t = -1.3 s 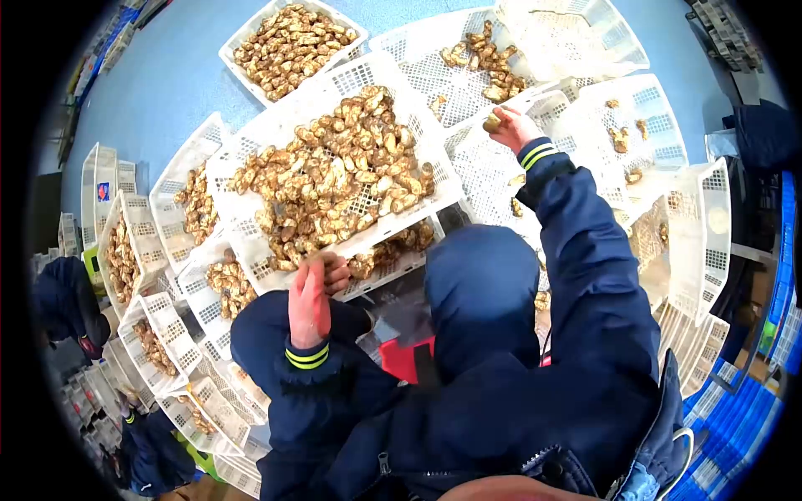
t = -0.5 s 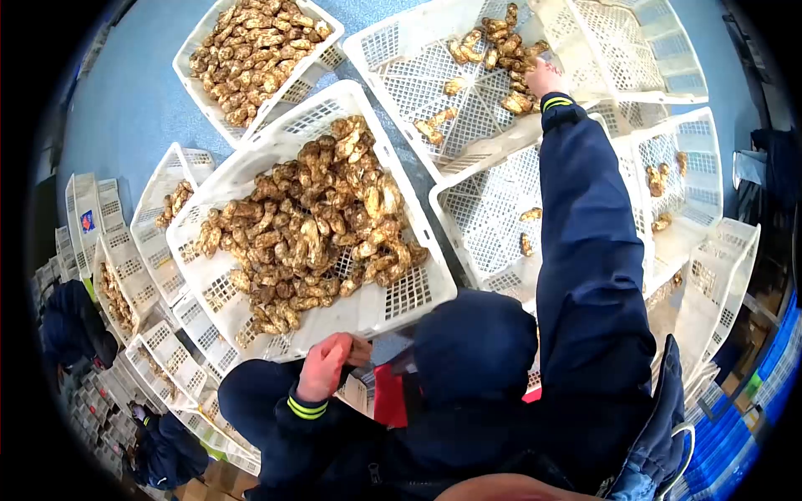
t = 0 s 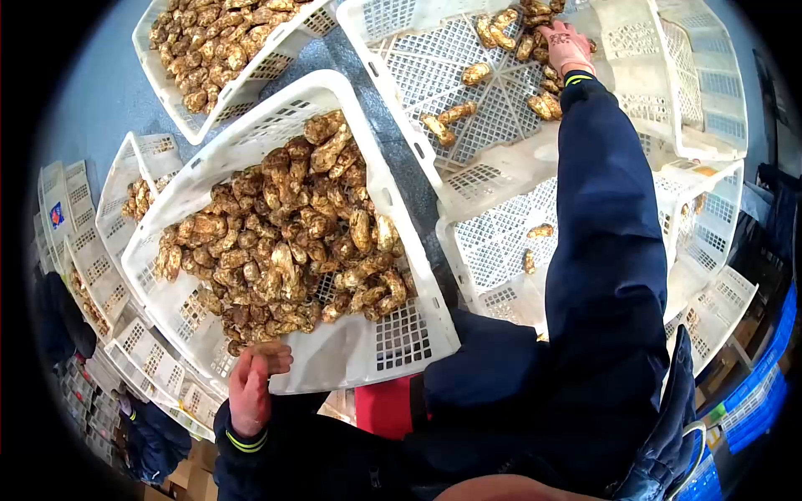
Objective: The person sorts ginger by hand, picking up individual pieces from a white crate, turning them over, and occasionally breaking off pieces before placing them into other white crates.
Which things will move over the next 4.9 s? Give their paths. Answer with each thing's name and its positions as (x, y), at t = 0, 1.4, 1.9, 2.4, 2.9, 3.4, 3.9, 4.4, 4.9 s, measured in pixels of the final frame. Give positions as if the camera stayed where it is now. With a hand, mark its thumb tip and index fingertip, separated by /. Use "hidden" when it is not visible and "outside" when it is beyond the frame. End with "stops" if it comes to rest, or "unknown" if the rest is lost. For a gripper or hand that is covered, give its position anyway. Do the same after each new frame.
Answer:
dark brown ginger piece: hidden (557, 0) outside (550, 3) (536, 2) (542, 2) (549, 16) (209, 292) hidden
left hand: (260, 354)/(279, 348) (261, 382)/(283, 373) (265, 374)/(286, 364) (264, 376)/(288, 366) (272, 371)/(293, 363) (271, 378)/(290, 366) (269, 416)/(289, 401) outside/(312, 500) (257, 494)/(271, 492)
right hand: (557, 34)/(548, 18) (564, 6)/(549, 4) (542, 7)/outside (560, 0)/outside (532, 2)/outside (532, 12)/(526, 2) outside (181, 297)/(186, 269) (86, 341)/(93, 331)

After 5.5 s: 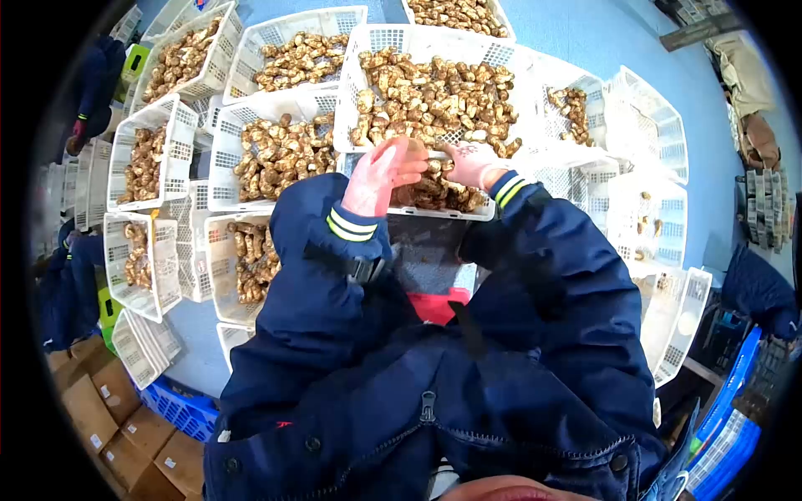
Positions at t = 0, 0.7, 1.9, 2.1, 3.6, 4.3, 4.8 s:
pale ginger piece with brown tip: hidden hidden (458, 114) (450, 90) (424, 113) (433, 112) hidden
left hand: (394, 141)/(414, 142) (366, 114)/(388, 113) (381, 117)/(397, 115) (389, 116)/(426, 133) (398, 119)/(426, 130) (408, 131)/(426, 134) (410, 131)/(429, 135)
right hand: (445, 170)/(450, 151) (478, 115)/(475, 111) (462, 106)/(456, 106) (474, 80)/(454, 67) (427, 120)/(422, 89) (444, 114)/(431, 88) (525, 72)/(514, 73)

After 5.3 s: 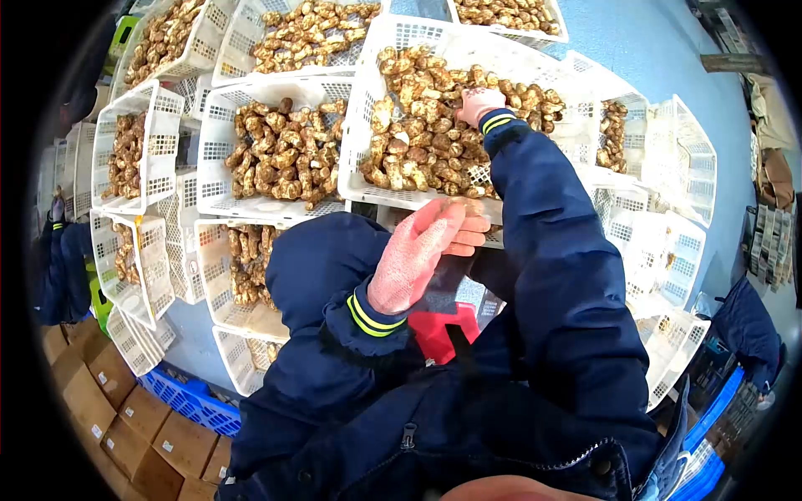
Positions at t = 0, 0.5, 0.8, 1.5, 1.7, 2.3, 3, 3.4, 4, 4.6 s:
brown round-headed ginger piece: (460, 104) (476, 76) (476, 189) (471, 219) (478, 224) (470, 220) (430, 182) hidden hidden hidden
long pale ginger piece: hidden hidden hidden hidden hidden hidden hidden hidden (425, 104) (536, 175)
left hand: (453, 206)/(476, 205) (452, 207)/(472, 201) (468, 233)/(469, 197) (464, 245)/(469, 222) (476, 259)/(477, 250) (476, 240)/(475, 195) (427, 201)/(446, 186) (443, 211)/(460, 195) (423, 198)/(447, 191) (465, 221)/(483, 211)
right hand: (455, 108)/(467, 96) (470, 80)/(481, 73) (491, 208)/(493, 171) (503, 194)/(500, 152) (513, 161)/(510, 138) (502, 184)/(484, 154) (486, 197)/(481, 153) (490, 188)/(486, 158) (425, 112)/(426, 100) (578, 193)/(547, 141)

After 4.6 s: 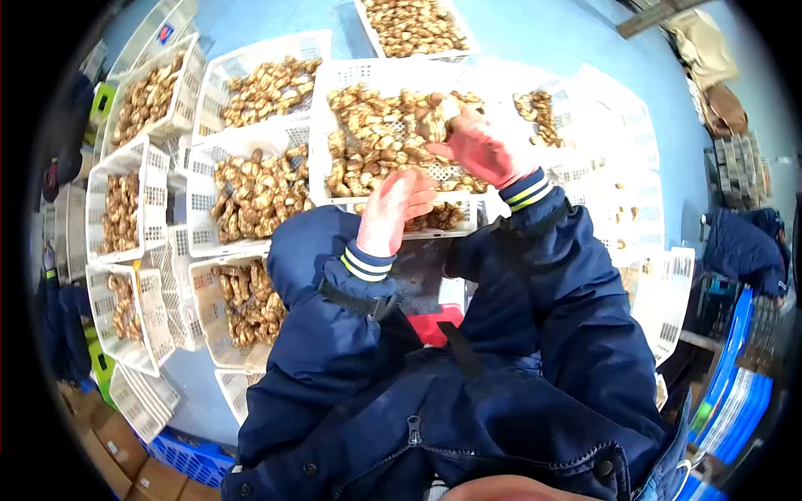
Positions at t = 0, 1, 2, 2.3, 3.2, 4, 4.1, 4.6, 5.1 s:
long pale ginger piece: (437, 118) (430, 163) (424, 168) (533, 108) hidden hidden hidden hidden hidden
short pale ginger piece: hidden hidden hidden hidden (338, 141) (373, 94) (348, 64) hidden hidden
knobby tan ginger piece: hidden hidden hidden hidden hidden hidden hidden (371, 120) (371, 103)
left hand: (404, 172)/(419, 169) (422, 176)/(418, 150) (414, 181)/(409, 160) (410, 178)/(417, 166) (337, 165)/(348, 152) (360, 167)/(374, 158) (359, 164)/(375, 157) (359, 161)/(378, 156) (371, 171)/(385, 163)
right hand: (467, 116)/(439, 97) (450, 176)/(435, 133) (449, 157)/(438, 148) (546, 113)/(533, 107) (335, 134)/(334, 127) (377, 72)/(371, 75) (360, 70)/(359, 69) (369, 119)/(376, 111) (392, 82)/(369, 79)

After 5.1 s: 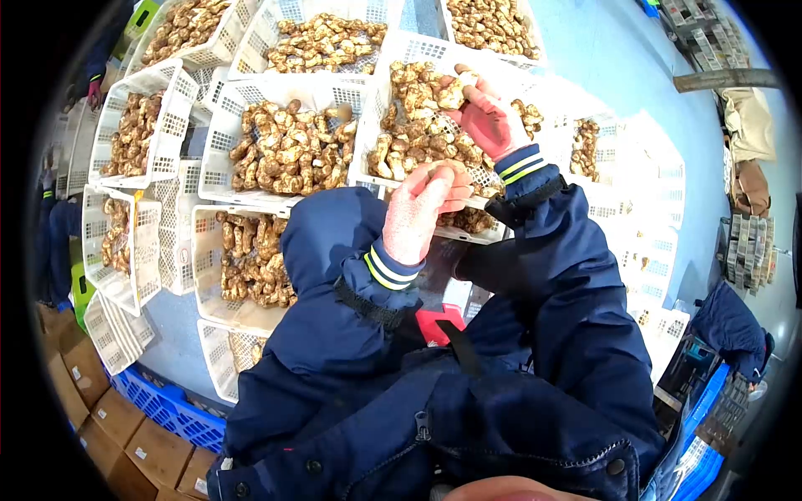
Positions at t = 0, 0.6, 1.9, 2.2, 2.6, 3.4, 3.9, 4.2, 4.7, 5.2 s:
thick bulbous ginger piece: hidden (409, 102) (458, 133) (463, 136) (461, 130) (435, 10) hidden hidden hidden hidden
large elongated ginger piece: hidden hidden hidden hidden hidden hidden (436, 92) (452, 86) (452, 163) (398, 164)
left hand: (444, 169)/(456, 163) (443, 164)/(460, 162) (443, 155)/(470, 160) (451, 164)/(469, 169) (446, 165)/(465, 160) (450, 168)/(466, 167) (446, 158)/(465, 160) (443, 155)/(461, 155) (453, 163)/(461, 152) (387, 161)/(399, 144)
right hand: (484, 79)/(459, 66) (415, 101)/(407, 92) (483, 142)/(466, 105) (475, 155)/(470, 100) (474, 162)/(468, 99) (462, 40)/(458, 35) (434, 93)/(448, 88) (461, 84)/(452, 84) (471, 192)/(476, 164) (544, 131)/(533, 122)

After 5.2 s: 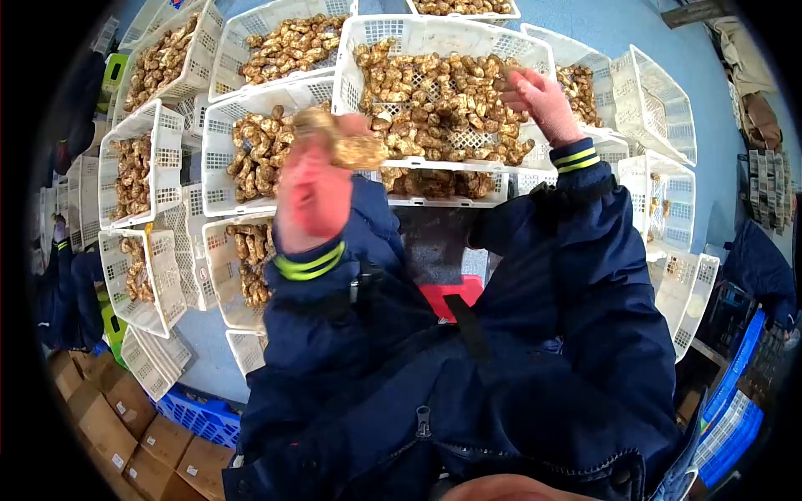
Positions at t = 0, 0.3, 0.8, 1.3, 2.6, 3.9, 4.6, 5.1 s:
large elongated ginger piece: (341, 140) (237, 259) hidden hidden hidden hidden hidden hidden
brown ginger piece with white end: hidden (460, 83) (457, 71) (483, 161) (446, 162) (459, 167) (456, 176) (463, 165)
left hand: (325, 140)/(341, 121) (219, 254)/(223, 240) (265, 193)/(290, 155) (446, 175)/(453, 152) (440, 157)/(437, 142) (442, 179)/(457, 167) (447, 178)/(459, 169) (427, 156)/(448, 151)
right hand: (509, 75)/(499, 70) (456, 90)/(453, 74) (469, 55)/(465, 55) (499, 125)/(500, 144) (470, 179)/(470, 180) (489, 136)/(476, 111) (493, 128)/(477, 114) (483, 133)/(472, 126)

